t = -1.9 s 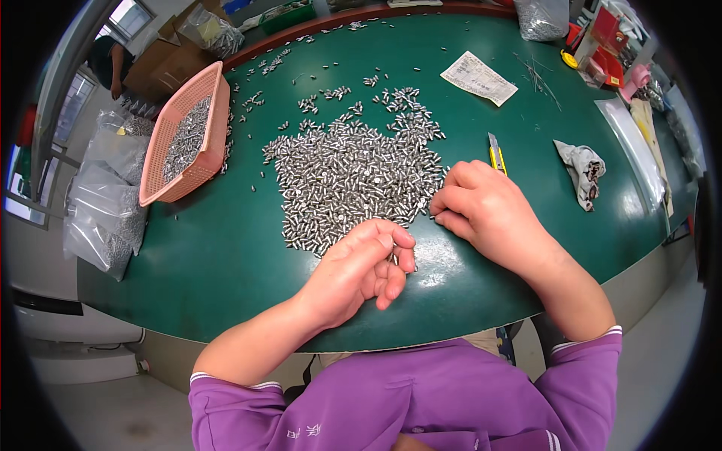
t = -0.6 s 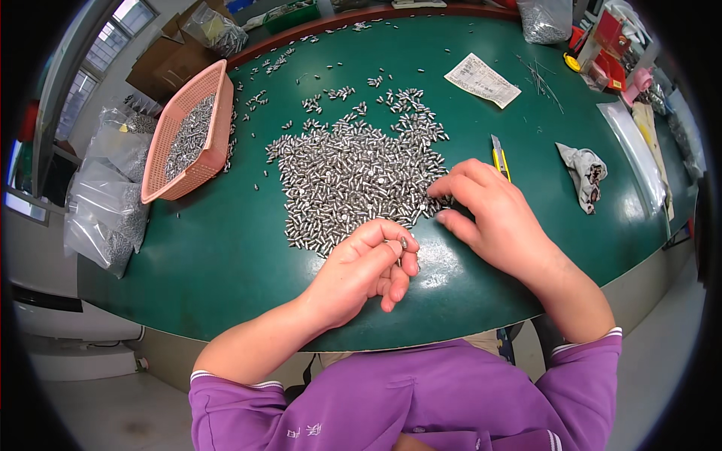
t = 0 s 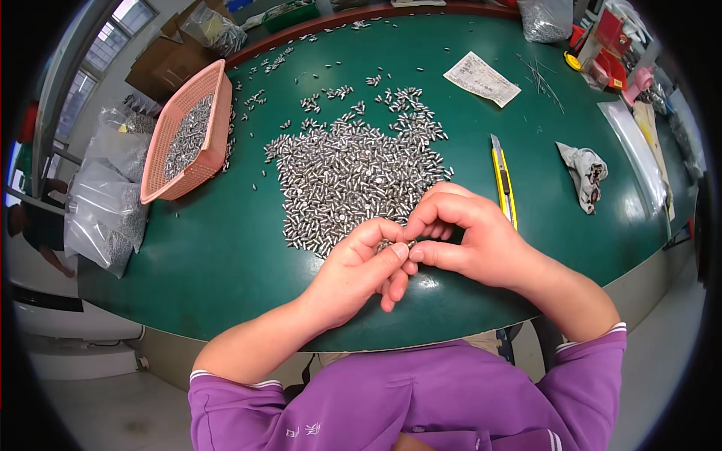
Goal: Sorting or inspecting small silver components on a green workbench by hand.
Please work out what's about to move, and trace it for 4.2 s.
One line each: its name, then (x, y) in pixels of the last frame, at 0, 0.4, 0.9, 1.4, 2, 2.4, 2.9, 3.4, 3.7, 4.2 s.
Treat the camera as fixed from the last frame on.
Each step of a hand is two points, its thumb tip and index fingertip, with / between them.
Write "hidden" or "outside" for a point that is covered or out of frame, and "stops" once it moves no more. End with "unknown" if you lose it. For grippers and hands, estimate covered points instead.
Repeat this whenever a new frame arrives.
left hand: (400, 244)/(408, 241) (399, 244)/(406, 241) (397, 238)/(410, 239) (382, 225)/(402, 234) (392, 234)/(405, 239) (408, 244)/(414, 251) (397, 236)/(416, 245) (404, 242)/(413, 246) (393, 237)/(411, 248) (392, 244)/(409, 244)
right hand: (413, 257)/(413, 236) (412, 253)/(412, 235) (413, 250)/(412, 234) (455, 219)/(456, 207) (441, 227)/(441, 218) (421, 254)/(421, 241) (434, 230)/(434, 221) (432, 225)/(424, 213) (443, 217)/(435, 200) (457, 213)/(452, 202)

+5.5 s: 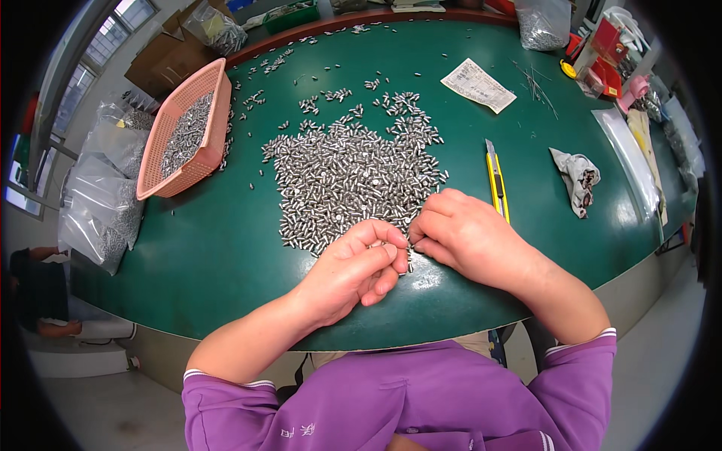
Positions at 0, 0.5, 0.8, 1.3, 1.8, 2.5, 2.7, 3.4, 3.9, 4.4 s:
right hand: (425, 247)/(424, 237) (423, 246)/(423, 236) (416, 250)/(415, 240) (422, 241)/(420, 232) (415, 249)/(412, 238) (427, 226)/(423, 218) (417, 240)/(411, 232) (429, 234)/(425, 225) (411, 250)/(411, 242) (425, 226)/(421, 216)

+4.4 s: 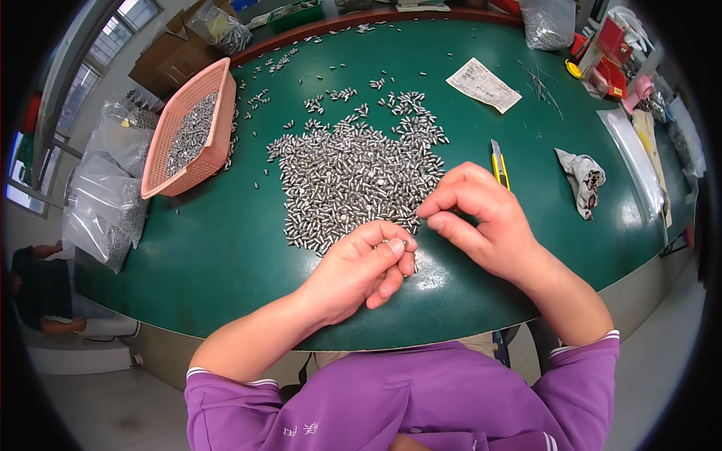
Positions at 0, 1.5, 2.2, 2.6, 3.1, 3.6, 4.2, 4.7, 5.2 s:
left hand: (398, 240)/(411, 244) (405, 246)/(413, 239) (393, 236)/(408, 242) (399, 242)/(406, 238) (397, 238)/(411, 244) (395, 237)/(410, 243) (398, 235)/(412, 239) (386, 224)/(412, 238) (405, 246)/(414, 239)
right hand: (430, 226)/(426, 216) (423, 247)/(420, 237) (442, 223)/(441, 215) (430, 232)/(433, 223) (450, 209)/(450, 199) (449, 216)/(449, 208) (441, 215)/(442, 204) (443, 223)/(441, 213) (420, 243)/(414, 233)

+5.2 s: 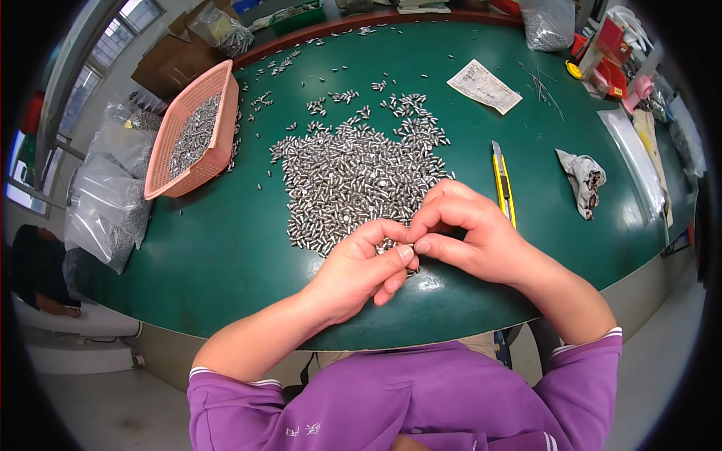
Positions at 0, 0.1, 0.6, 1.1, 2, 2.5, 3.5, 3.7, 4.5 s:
left hand: (408, 247)/(416, 240) (404, 244)/(415, 241) (392, 232)/(412, 239) (406, 242)/(414, 238) (406, 247)/(411, 243) (394, 236)/(412, 245) (393, 231)/(412, 245) (388, 228)/(413, 244) (402, 241)/(412, 239)
right hand: (422, 243)/(416, 233) (429, 227)/(426, 217) (445, 216)/(443, 206) (420, 242)/(417, 233) (421, 243)/(420, 234) (436, 228)/(435, 219) (436, 223)/(433, 212) (437, 223)/(435, 212) (427, 234)/(429, 226)

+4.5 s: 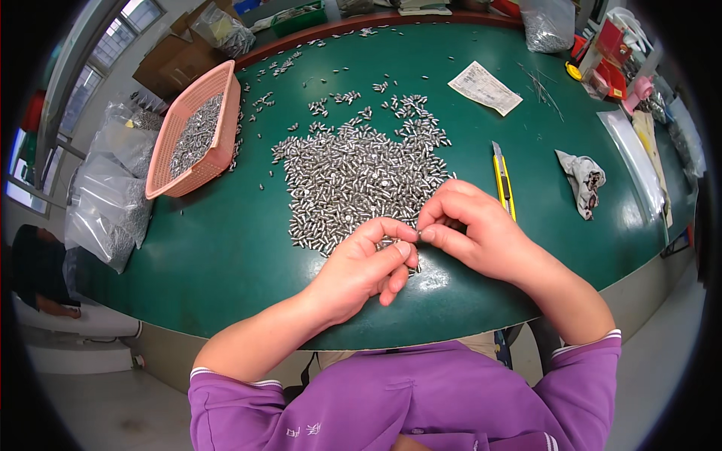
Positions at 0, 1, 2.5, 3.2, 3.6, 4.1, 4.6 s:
left hand: (404, 240)/(413, 238) (401, 237)/(416, 237) (407, 246)/(412, 235) (402, 236)/(418, 239) (403, 239)/(410, 236) (393, 229)/(408, 239) (406, 241)/(412, 235)
right hand: (429, 234)/(430, 226) (432, 228)/(433, 218) (426, 230)/(426, 221) (431, 235)/(430, 226) (424, 244)/(426, 227) (439, 220)/(437, 209) (426, 237)/(424, 227)

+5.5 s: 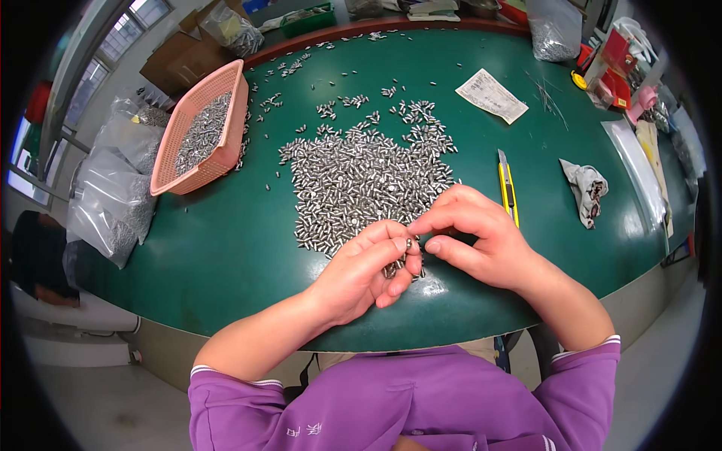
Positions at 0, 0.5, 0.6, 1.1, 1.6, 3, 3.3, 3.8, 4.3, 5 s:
yellow utility knife: (509, 188) (509, 188) (509, 188) (509, 188) hidden (411, 347) (397, 343) (399, 343) (483, 312) (514, 170)
handful of small silver components: (396, 264) (392, 261) (380, 249) (178, 108) hidden hidden hidden hidden hidden hidden
small silver component: (411, 241) (408, 241) (392, 225) hidden hidden (376, 326) (375, 326) (375, 328) (365, 320) (413, 235)
left hand: (401, 237)/(408, 242) (398, 236)/(406, 241) (384, 222)/(392, 227) (178, 80)/(184, 84) (219, 137)/(219, 136) (363, 328)/(362, 326) (364, 330)/(362, 329) (364, 332)/(362, 330) (360, 323)/(356, 320) (402, 235)/(414, 222)
right hand: (432, 247)/(415, 231) (434, 244)/(422, 228) (437, 239)/(426, 222) (435, 243)/(420, 227) (470, 192)/(468, 173) (438, 369)/(424, 335) (431, 370)/(413, 335) (431, 371)/(410, 335) (473, 323)/(477, 282) (519, 179)/(500, 175)

